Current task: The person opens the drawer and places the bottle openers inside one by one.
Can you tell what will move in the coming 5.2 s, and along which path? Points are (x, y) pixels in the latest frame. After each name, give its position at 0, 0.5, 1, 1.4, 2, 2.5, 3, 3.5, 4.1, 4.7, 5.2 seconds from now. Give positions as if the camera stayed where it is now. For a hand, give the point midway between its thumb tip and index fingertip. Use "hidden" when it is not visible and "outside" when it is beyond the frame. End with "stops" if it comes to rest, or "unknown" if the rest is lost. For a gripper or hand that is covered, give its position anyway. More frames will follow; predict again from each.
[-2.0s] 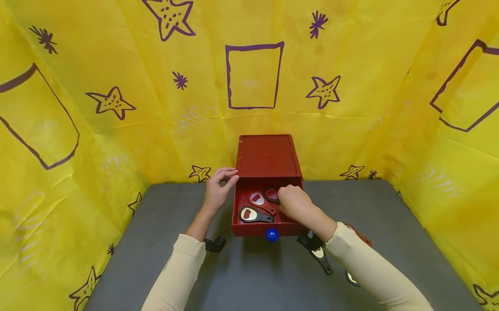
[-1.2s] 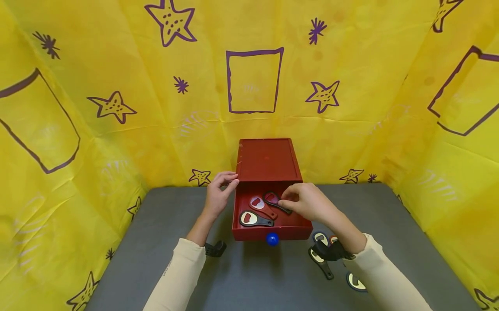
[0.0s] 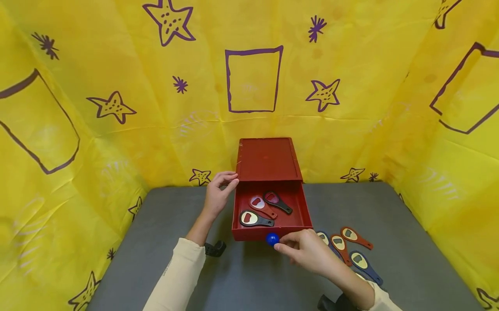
red top drawer with blue knob: (271, 216) (271, 215) (271, 209) (270, 200) (270, 190) stops
red middle drawer with blue knob: hidden hidden hidden (267, 207) (267, 207) (267, 207) (267, 207) (267, 207) (268, 204) (269, 211) (271, 220)
right hand: (272, 252) (268, 248) (267, 231) (266, 214) (265, 199) (265, 197) (269, 202) (267, 213) (265, 214) (266, 229) (267, 244)

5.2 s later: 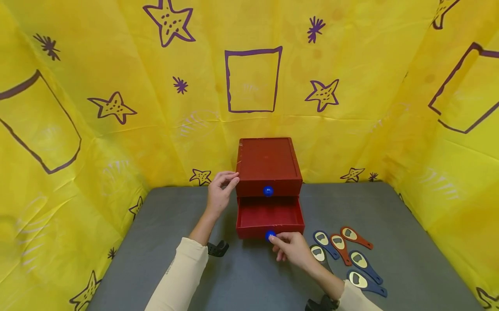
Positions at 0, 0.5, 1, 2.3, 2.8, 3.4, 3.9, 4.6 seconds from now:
right hand: (267, 243) (266, 255) (266, 259) (308, 264) (333, 231) (358, 240) (363, 246) (364, 247)

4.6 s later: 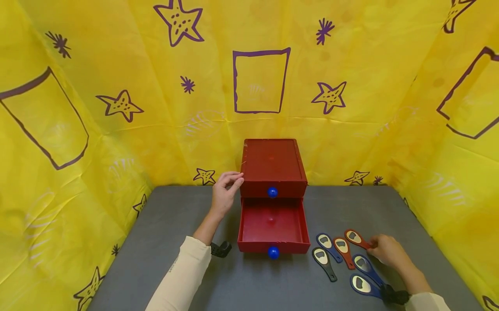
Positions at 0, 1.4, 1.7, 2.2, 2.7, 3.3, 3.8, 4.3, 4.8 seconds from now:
red bottle opener: (358, 239) (352, 219) (349, 214) (340, 206) (325, 197) (301, 191) (275, 202) (264, 215) (260, 225)
right hand: (368, 251) (361, 233) (357, 228) (348, 219) (333, 211) (311, 204) (284, 213) (271, 225) (267, 234)

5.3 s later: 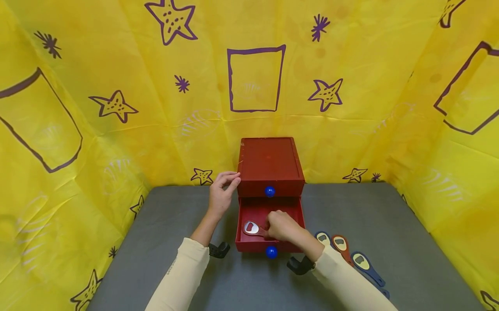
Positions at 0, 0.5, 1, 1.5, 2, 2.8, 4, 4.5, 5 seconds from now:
blue bottle opener: (366, 267) (366, 267) (366, 267) (366, 267) (366, 267) (365, 259) (358, 243) (351, 231) (338, 217)
right hand: (263, 238) (272, 220) (307, 216) (329, 235) unknown

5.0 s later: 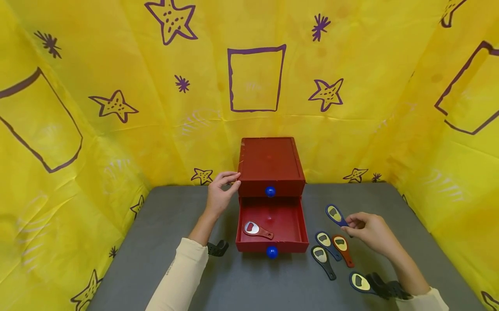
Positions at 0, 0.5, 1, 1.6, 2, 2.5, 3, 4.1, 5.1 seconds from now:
blue bottle opener: (338, 218) (322, 212) (303, 208) (280, 213) (270, 215) (264, 213) (265, 217) stops
right hand: (343, 229) (327, 223) (309, 219) (287, 222) (275, 224) (267, 222) (267, 226) (280, 212) (333, 241)

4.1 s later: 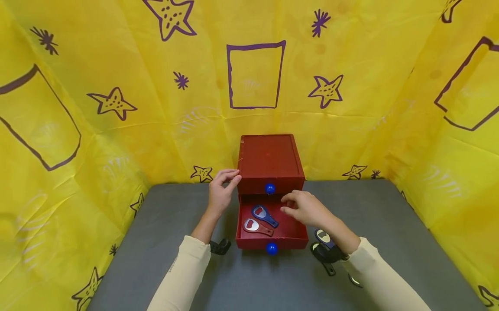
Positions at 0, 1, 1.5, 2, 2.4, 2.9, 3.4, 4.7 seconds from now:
blue bottle opener: (356, 281) (356, 281) (356, 281) (356, 281) (360, 282) (361, 284) (361, 283) (353, 260)
right hand: (280, 209) (333, 238) unknown

